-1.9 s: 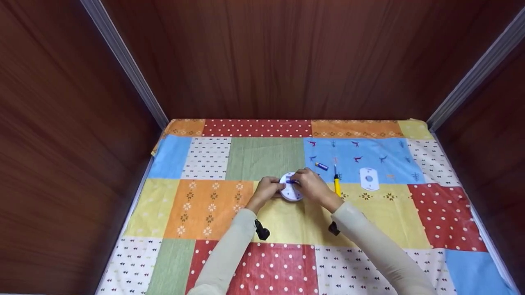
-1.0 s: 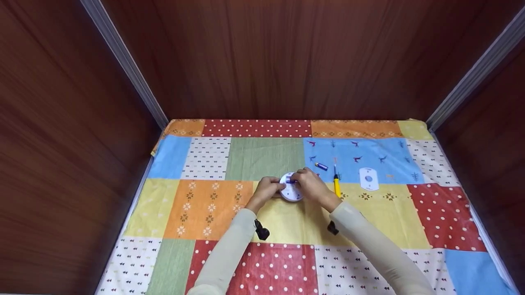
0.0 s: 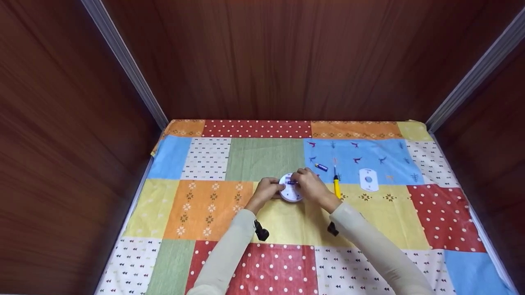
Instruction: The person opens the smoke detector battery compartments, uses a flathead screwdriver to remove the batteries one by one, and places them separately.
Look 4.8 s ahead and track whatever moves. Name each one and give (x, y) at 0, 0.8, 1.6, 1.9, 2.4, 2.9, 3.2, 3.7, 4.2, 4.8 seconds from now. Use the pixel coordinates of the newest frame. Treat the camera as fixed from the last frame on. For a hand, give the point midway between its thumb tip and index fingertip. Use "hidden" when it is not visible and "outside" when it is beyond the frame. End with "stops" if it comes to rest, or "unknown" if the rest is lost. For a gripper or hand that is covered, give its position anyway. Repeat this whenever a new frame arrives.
blue battery: (292, 182) (292, 182) (305, 170) (309, 167) (314, 167) (316, 170) (317, 172) (318, 169) stops
right hand: (298, 180) (299, 180) (308, 169) (313, 165) (318, 165) (321, 167) (322, 168) (323, 166) stops

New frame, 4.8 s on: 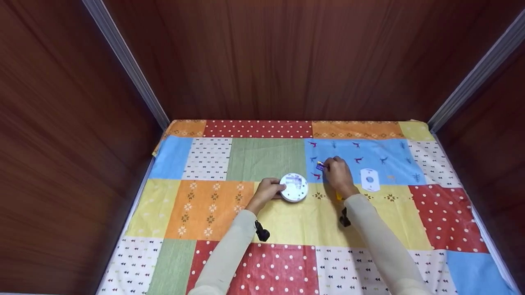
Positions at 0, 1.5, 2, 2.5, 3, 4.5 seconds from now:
white plastic cover plate: (370, 179) hidden (369, 176) (369, 176) (365, 176) (356, 165)
right hand: (328, 164) (366, 166) (376, 177) (376, 177) (374, 170) (363, 160)

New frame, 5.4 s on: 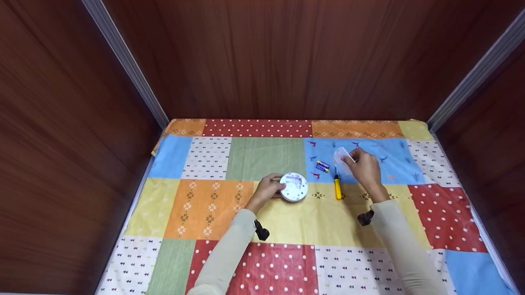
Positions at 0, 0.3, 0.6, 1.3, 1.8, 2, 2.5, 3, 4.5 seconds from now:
white plastic cover plate: (343, 161) (336, 161) (329, 160) (316, 165) (306, 172) (302, 175) (294, 182) stops
right hand: (350, 155) (343, 156) (336, 155) (322, 158) (310, 165) (306, 168) (301, 174) (301, 179) (303, 178)

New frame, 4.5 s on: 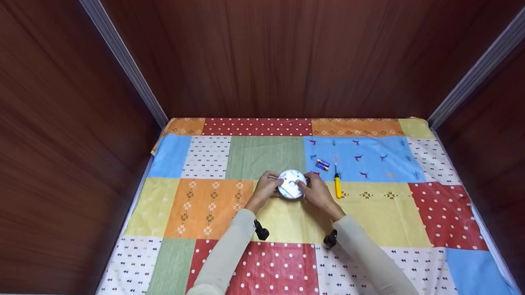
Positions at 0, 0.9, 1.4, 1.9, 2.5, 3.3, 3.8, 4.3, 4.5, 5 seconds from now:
right hand: (303, 177) (303, 172) (305, 168) stops

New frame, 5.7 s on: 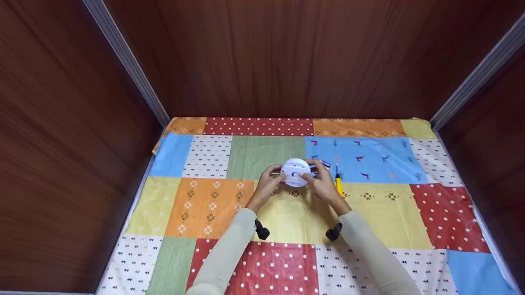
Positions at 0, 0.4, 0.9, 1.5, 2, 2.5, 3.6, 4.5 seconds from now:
right hand: (305, 165) (307, 164) (305, 168) (303, 171) (309, 165) (309, 164) (312, 170) (314, 173)

